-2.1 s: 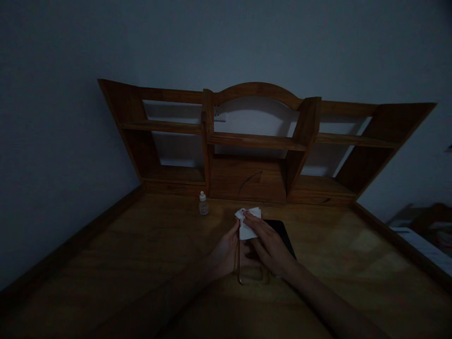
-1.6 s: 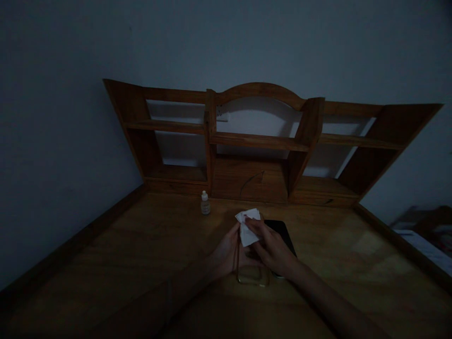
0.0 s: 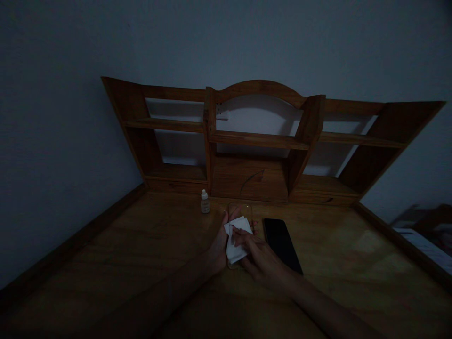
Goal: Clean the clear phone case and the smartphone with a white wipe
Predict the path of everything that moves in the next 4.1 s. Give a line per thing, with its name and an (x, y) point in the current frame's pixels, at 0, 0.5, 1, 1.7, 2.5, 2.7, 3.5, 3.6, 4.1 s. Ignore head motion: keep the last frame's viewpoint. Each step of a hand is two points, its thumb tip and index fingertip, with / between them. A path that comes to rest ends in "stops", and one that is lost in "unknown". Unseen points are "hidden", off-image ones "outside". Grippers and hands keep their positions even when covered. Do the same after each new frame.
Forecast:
white wipe: (238, 239) (235, 244) (235, 252) (236, 256) (245, 256) (246, 254) (262, 216) (263, 210) (261, 212)
left hand: (232, 209)/(249, 210) (228, 210)/(244, 207) (222, 210)/(235, 207) (228, 211)/(243, 210) (230, 207)/(246, 207) (230, 207)/(246, 205) (237, 210)/(249, 205) stops
right hand: (243, 258)/(232, 243) (241, 264)/(229, 244) (239, 272)/(227, 254) (243, 262)/(235, 261) (246, 264)/(243, 262) (247, 261)/(244, 259) (258, 236)/(248, 225) (260, 232)/(250, 217) (260, 230)/(250, 215)

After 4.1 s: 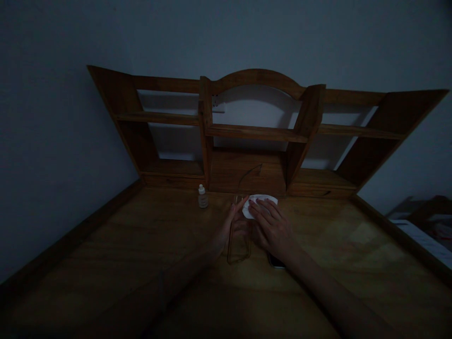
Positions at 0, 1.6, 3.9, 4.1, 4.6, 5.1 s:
clear phone case: (239, 230) (237, 226) hidden (238, 238) (239, 235) (243, 240)
white wipe: (258, 206) (235, 237) (265, 205) (249, 215) (254, 216) (252, 220)
right hand: (258, 224)/(248, 209) (241, 251)/(224, 246) (267, 221)/(255, 206) (260, 225)/(248, 209) (262, 222)/(253, 209) (260, 222)/(254, 210)

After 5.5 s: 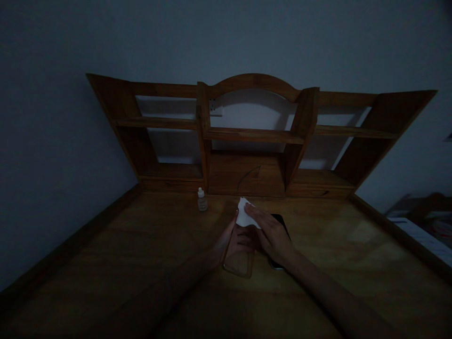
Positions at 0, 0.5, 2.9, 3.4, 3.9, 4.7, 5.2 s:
clear phone case: (242, 240) (238, 236) hidden hidden (241, 232) stops
white wipe: (247, 214) (237, 233) (244, 260) (250, 244) (241, 266) (244, 266) (236, 264)
right hand: (259, 226)/(248, 208) (245, 248)/(229, 231) (250, 255)/(243, 251) (256, 241)/(246, 235) (246, 261)/(246, 266) (246, 259)/(237, 260) (239, 257)/(232, 256)

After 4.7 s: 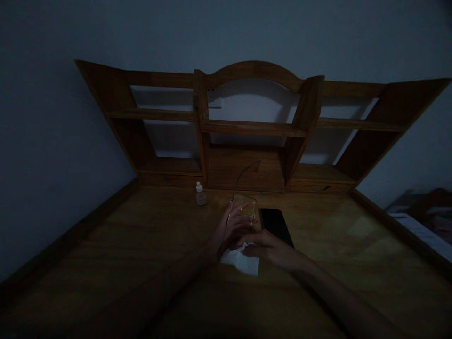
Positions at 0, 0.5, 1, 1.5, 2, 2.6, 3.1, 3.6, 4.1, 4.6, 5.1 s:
white wipe: (241, 260) (233, 258) (239, 254) (244, 252) (234, 259) (243, 229) (276, 192) (250, 203) (248, 211) (237, 231) (236, 251)
right hand: (243, 253)/(234, 254) (236, 252)/(229, 251) (238, 247)/(235, 252) (245, 243)/(243, 250) (243, 255)/(235, 254) (251, 234)/(247, 231) (281, 203)/(276, 195) (257, 219)/(250, 205) (252, 223)/(249, 221) (246, 240)/(240, 236) (244, 248)/(236, 249)

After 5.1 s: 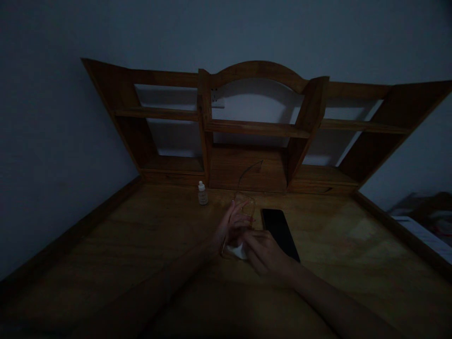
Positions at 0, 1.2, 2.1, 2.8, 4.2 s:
clear phone case: (239, 226) (232, 217) (243, 225) stops
white wipe: (238, 250) (264, 214) (268, 213) (256, 208) (253, 216)
left hand: (234, 201)/(248, 203) (227, 200)/(243, 207) (242, 211)/(250, 210) (234, 202)/(250, 205) (246, 214)/(247, 210)
right hand: (246, 248)/(239, 249) (273, 205)/(272, 205) (278, 203)/(272, 203) (257, 216)/(252, 200) (246, 232)/(250, 201)

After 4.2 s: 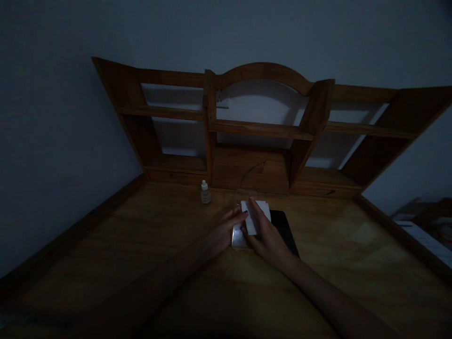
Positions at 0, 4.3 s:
left hand: (249, 214)/(249, 210) (237, 204)/(246, 206)
right hand: (248, 231)/(253, 201) (258, 225)/(252, 201)

